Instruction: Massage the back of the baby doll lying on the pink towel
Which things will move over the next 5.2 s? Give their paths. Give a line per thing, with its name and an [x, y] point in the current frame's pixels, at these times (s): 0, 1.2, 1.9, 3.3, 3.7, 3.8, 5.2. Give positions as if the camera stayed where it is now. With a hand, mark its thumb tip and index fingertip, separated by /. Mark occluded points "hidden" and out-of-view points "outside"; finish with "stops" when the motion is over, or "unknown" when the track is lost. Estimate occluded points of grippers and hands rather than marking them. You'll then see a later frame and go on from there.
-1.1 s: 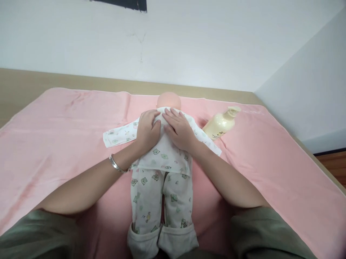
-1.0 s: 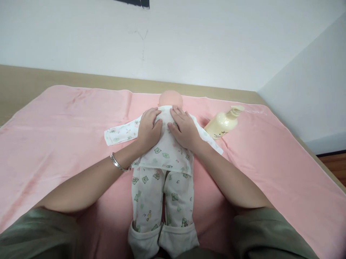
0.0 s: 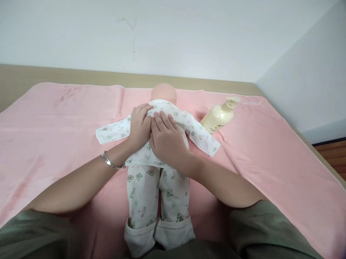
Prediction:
left hand: [147, 117]/[154, 108] [149, 116]/[155, 109] [156, 118]/[159, 108] [156, 113]/[161, 109] [162, 122]/[162, 111] [161, 120]/[162, 112] [159, 120]/[160, 113]
right hand: [152, 130]/[150, 116] [158, 122]/[158, 107] [163, 113]/[167, 99] [161, 125]/[167, 110] [166, 113]/[172, 110] [165, 115]/[171, 110] [164, 118]/[167, 112]

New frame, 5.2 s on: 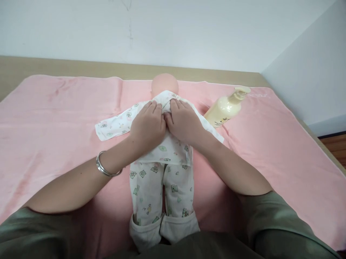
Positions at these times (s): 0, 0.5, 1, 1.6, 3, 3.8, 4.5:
left hand: [162, 114]/[162, 107] [165, 121]/[165, 110] [163, 113]/[165, 109] [162, 110]/[165, 110] [159, 107]/[162, 104] [159, 110]/[164, 102] [164, 113]/[161, 100]
right hand: [167, 112]/[169, 106] [169, 106]/[172, 105] [169, 109]/[172, 113] [169, 110]/[169, 110] [168, 116]/[170, 104] [167, 111]/[168, 106] [168, 105]/[171, 100]

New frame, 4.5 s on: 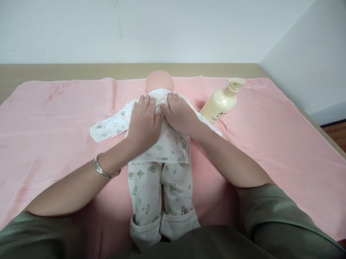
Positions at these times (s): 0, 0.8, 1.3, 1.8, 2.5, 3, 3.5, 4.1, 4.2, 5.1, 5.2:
left hand: [158, 111]/[154, 98] [149, 106]/[153, 98] [150, 105]/[153, 96] [150, 105]/[153, 97] [155, 111]/[155, 100] [155, 110]/[155, 101] [149, 104]/[153, 104] stops
right hand: [162, 102]/[165, 98] [159, 106]/[164, 93] [159, 107]/[163, 93] [159, 107]/[163, 93] [158, 109]/[165, 94] [162, 108]/[162, 103] [160, 115]/[162, 103] [161, 115]/[166, 101] [160, 113]/[164, 102] [159, 109]/[162, 95] [161, 105]/[162, 94]

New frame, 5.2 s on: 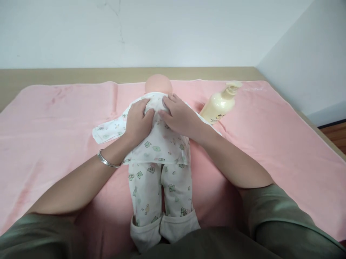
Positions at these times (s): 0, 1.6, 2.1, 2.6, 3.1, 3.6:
left hand: [150, 108]/[155, 101] [149, 108]/[155, 102] [141, 99]/[148, 91] [205, 70]/[210, 77] [201, 71]/[214, 74] [159, 65]/[180, 63]
right hand: [161, 108]/[162, 97] [170, 97]/[160, 84] [316, 12]/outside [223, 50]/[223, 43] [204, 72]/[206, 88] [203, 74]/[206, 83]

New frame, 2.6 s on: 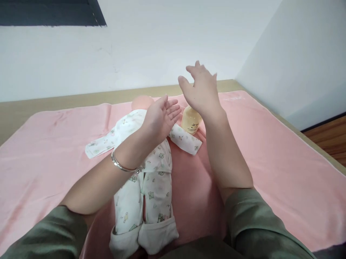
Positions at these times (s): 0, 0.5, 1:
left hand: [167, 93]/[177, 96] [168, 92]/[181, 92] [126, 94]/[147, 89]
right hand: [179, 78]/[182, 71] [172, 92]/[179, 103] [174, 93]/[180, 99]

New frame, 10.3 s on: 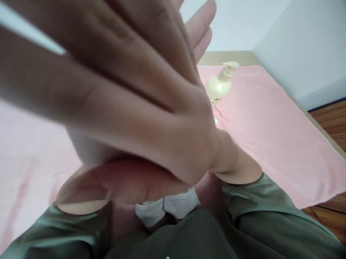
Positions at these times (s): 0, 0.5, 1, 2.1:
baby doll in white patterned pajamas: [168, 204] [168, 204] [168, 204] [157, 135]

